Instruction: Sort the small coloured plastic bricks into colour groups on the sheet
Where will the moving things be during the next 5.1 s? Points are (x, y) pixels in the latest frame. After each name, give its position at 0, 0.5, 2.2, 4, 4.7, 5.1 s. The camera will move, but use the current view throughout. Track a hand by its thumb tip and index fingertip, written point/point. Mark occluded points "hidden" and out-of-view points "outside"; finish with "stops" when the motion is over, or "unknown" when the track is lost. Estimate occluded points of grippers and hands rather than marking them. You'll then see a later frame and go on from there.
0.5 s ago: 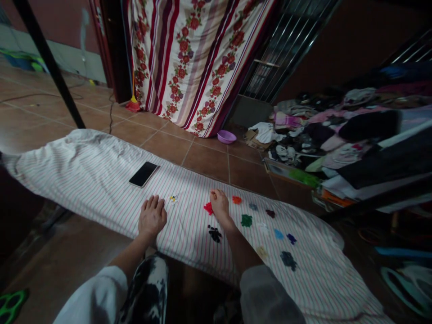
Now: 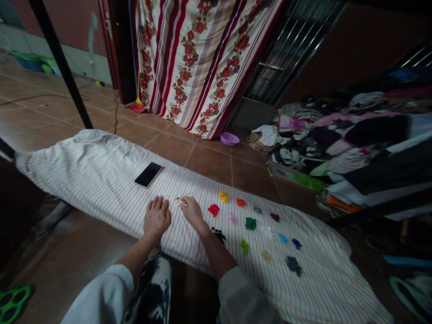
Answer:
right hand: (183, 204)/(180, 201) (186, 208)/(182, 205) (300, 299)/(292, 286) (265, 235)/(266, 227) (262, 232)/(261, 224) (263, 231)/(260, 226)

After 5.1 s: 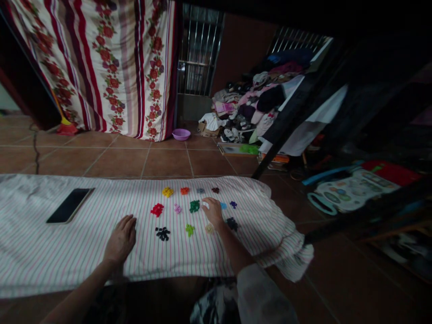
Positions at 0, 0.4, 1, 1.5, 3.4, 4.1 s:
left hand: (133, 228)/(137, 219) (134, 227)/(138, 220) (134, 227)/(137, 220) (134, 227)/(137, 219) (111, 255)/(116, 241) (112, 254)/(115, 238)

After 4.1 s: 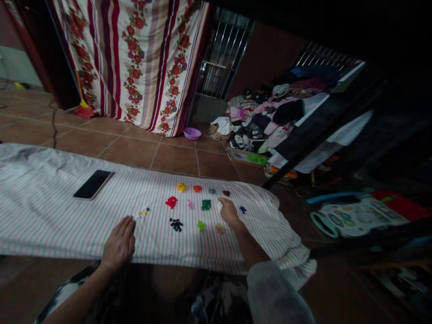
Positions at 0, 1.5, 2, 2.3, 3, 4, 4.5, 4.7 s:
small orange brick: hidden (150, 212) (184, 209) (207, 213) hidden (187, 187) stops
right hand: (224, 207)/(216, 200) (151, 214)/(149, 214) (185, 214)/(182, 213) (209, 217)/(206, 215) (217, 212)/(214, 212) (188, 188)/(186, 188) stops

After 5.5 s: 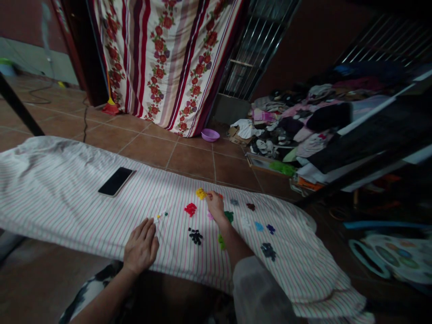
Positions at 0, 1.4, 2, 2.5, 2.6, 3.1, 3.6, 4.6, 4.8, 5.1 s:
small dark green brick: (166, 214) (169, 214) (210, 213) hidden hidden hidden hidden hidden hidden hidden
right hand: (209, 196)/(206, 194) (171, 217)/(167, 215) (211, 218)/(208, 214) (236, 228)/(232, 224) (236, 227)/(231, 223) (237, 228)/(231, 224) (233, 226)/(228, 222) (166, 214)/(162, 209) (166, 214)/(163, 212) (167, 214)/(164, 212)

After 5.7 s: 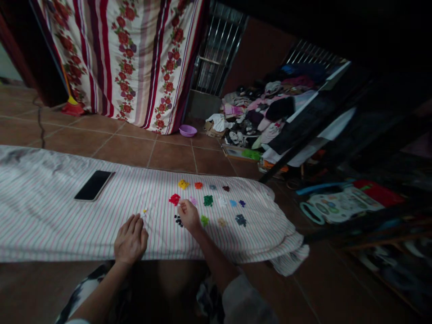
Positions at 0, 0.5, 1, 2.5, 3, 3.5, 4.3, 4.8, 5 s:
small white brick: (179, 204) (221, 203) (228, 201) hidden hidden hidden hidden hidden hidden
right hand: (178, 208)/(176, 205) (222, 206)/(219, 203) (231, 204)/(227, 201) (214, 202)/(209, 199) (164, 214)/(158, 214) (147, 215)/(143, 213) (147, 216)/(144, 215) (149, 217)/(146, 216) (151, 217)/(148, 215)

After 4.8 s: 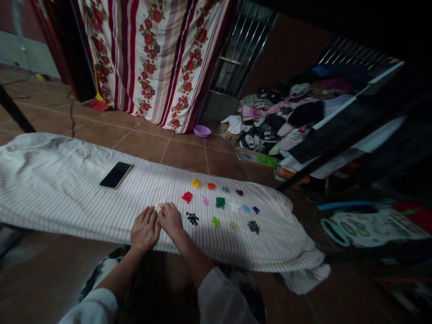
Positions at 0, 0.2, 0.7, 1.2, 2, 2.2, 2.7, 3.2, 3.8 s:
small white brick: (159, 210) (161, 209) (189, 209) (228, 206) (238, 204) hidden hidden hidden hidden
right hand: (163, 211)/(160, 209) (165, 211)/(162, 209) (191, 214)/(187, 209) (231, 209)/(227, 204) (241, 209)/(236, 203) (241, 209)/(237, 203) (216, 205)/(210, 200) (167, 205)/(161, 200) (163, 204)/(160, 203)

